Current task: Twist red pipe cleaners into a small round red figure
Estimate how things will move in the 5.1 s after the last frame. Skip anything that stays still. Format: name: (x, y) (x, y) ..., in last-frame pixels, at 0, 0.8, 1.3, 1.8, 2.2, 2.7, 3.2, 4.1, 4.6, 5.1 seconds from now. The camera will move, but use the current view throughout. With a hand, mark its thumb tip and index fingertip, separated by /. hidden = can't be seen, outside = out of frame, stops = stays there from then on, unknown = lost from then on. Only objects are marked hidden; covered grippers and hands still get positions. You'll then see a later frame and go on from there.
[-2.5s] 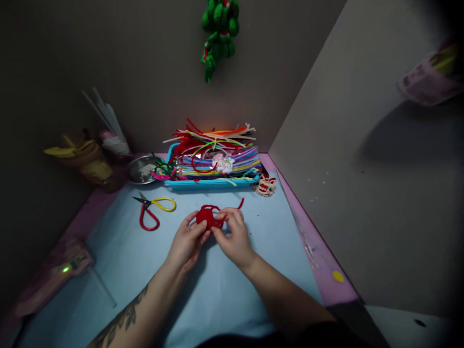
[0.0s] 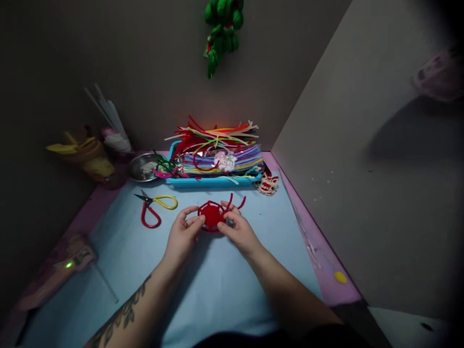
round red pipe cleaner figure: (211, 217) (209, 219) (211, 214) (216, 208) (204, 213) (210, 221) (212, 225) (213, 216) (208, 213) (210, 216)
left hand: (208, 215)/(199, 210) (208, 217)/(197, 207) (199, 211)/(192, 204) (204, 217)/(192, 202) (209, 219)/(195, 204) (215, 223)/(202, 206) (217, 225)/(206, 206) (217, 223)/(202, 204) stops

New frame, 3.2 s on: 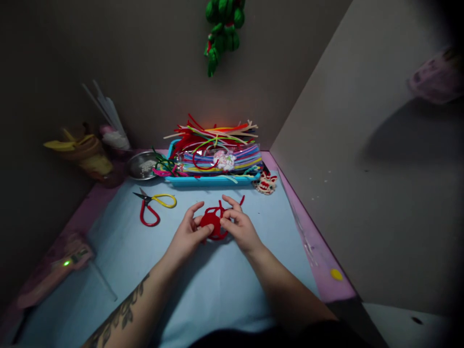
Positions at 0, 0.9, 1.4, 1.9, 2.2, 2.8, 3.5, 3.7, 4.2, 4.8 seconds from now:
round red pipe cleaner figure: (212, 223) (213, 214) (207, 212) (210, 214) (208, 214) (211, 216) (213, 218) (212, 219) (211, 219) (221, 212)
right hand: (220, 219)/(222, 226) (221, 215)/(222, 219) (216, 218)/(218, 218) (216, 220)/(221, 226) (216, 221)/(219, 226) (221, 216)/(222, 219) (222, 212)/(226, 217) (220, 215)/(225, 215) (220, 215)/(222, 215) (231, 209)/(233, 209)

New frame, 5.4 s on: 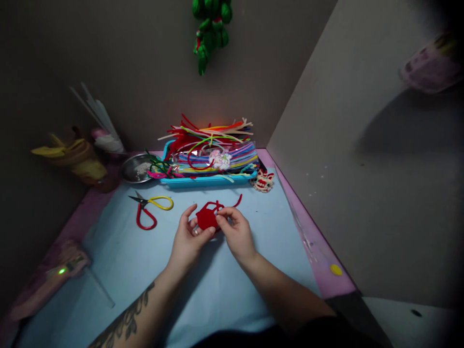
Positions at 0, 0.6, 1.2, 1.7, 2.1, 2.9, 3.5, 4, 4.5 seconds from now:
left hand: (215, 227)/(197, 206) (211, 223)/(193, 204) (210, 222)/(199, 206) (210, 221)/(201, 207) (208, 220)/(200, 207) (209, 220)/(198, 210) (207, 220)/(198, 210) (205, 219)/(197, 209) (208, 220)/(198, 210)
right hand: (218, 216)/(218, 214) (224, 216)/(214, 213) (224, 217)/(213, 217) (219, 219)/(214, 216) (217, 223)/(215, 218) (218, 223)/(216, 217) (218, 224)/(211, 225) (216, 222)/(213, 225) (214, 221)/(215, 227)

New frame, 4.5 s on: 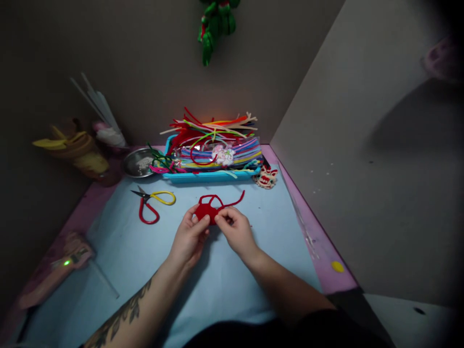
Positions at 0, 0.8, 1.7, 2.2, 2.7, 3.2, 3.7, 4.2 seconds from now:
round red pipe cleaner figure: (207, 211) (209, 214) (211, 217) (211, 216) (210, 217) (209, 218) (219, 203) (207, 211)
left hand: (211, 216)/(201, 206) (215, 216)/(204, 206) (217, 218)/(207, 207) (208, 215)/(206, 208) (214, 216)/(206, 206) (214, 217)/(205, 205) (203, 211)/(195, 201) (213, 218)/(198, 201)
right hand: (217, 216)/(218, 222) (219, 216)/(216, 214) (219, 218)/(218, 222) (217, 221)/(213, 215) (219, 214)/(220, 218) (217, 218)/(219, 222) (231, 204)/(230, 209) (218, 216)/(220, 220)

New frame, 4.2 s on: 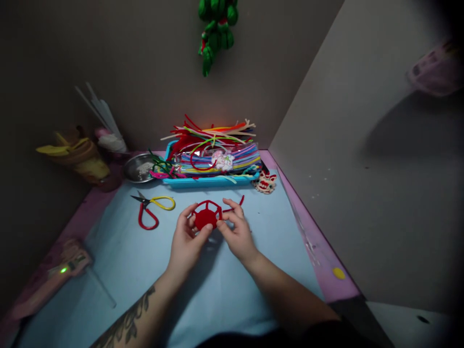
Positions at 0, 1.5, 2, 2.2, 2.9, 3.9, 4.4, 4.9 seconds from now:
round red pipe cleaner figure: (207, 217) (211, 223) (212, 225) (212, 224) (210, 226) (211, 228) (211, 227) (208, 224)
left hand: (213, 223)/(198, 206) (216, 226)/(203, 205) (217, 228)/(207, 206) (216, 229)/(205, 204) (215, 230)/(207, 203) (212, 227)/(207, 206) (215, 230)/(206, 203) (213, 230)/(204, 201)
right hand: (218, 221)/(219, 225) (218, 220)/(220, 216) (219, 220)/(219, 218) (219, 221)/(219, 219) (218, 224)/(217, 225) (223, 225)/(217, 223) (226, 223)/(220, 225) (221, 221)/(221, 222)

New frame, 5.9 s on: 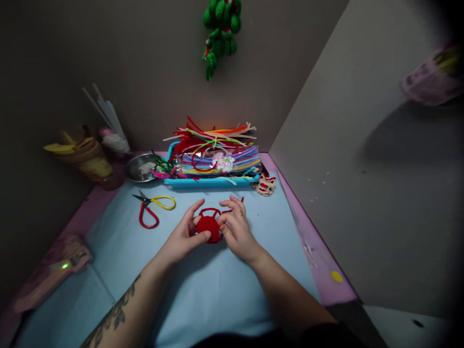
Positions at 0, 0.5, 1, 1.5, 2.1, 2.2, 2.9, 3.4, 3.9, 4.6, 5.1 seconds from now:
round red pipe cleaner figure: (209, 226) (209, 228) (208, 230) (211, 227) (209, 228) (209, 227) (214, 213) (213, 213) (211, 216) (212, 214) (208, 218)
left hand: (212, 232)/(204, 200) (211, 232)/(205, 201) (209, 238)/(205, 201) (213, 228)/(207, 204) (211, 229)/(206, 204) (211, 231)/(205, 203) (197, 215)/(193, 204) (210, 223)/(196, 207) (210, 220)/(198, 207) (208, 220)/(199, 209) (207, 222)/(196, 205)
right hand: (222, 223)/(218, 226) (221, 225)/(219, 226) (217, 229)/(219, 235) (227, 221)/(222, 221) (225, 222)/(221, 226) (224, 222)/(221, 227) (229, 215)/(228, 217) (226, 219)/(225, 223) (214, 223)/(215, 226) (214, 224)/(213, 222) (221, 220)/(218, 215)

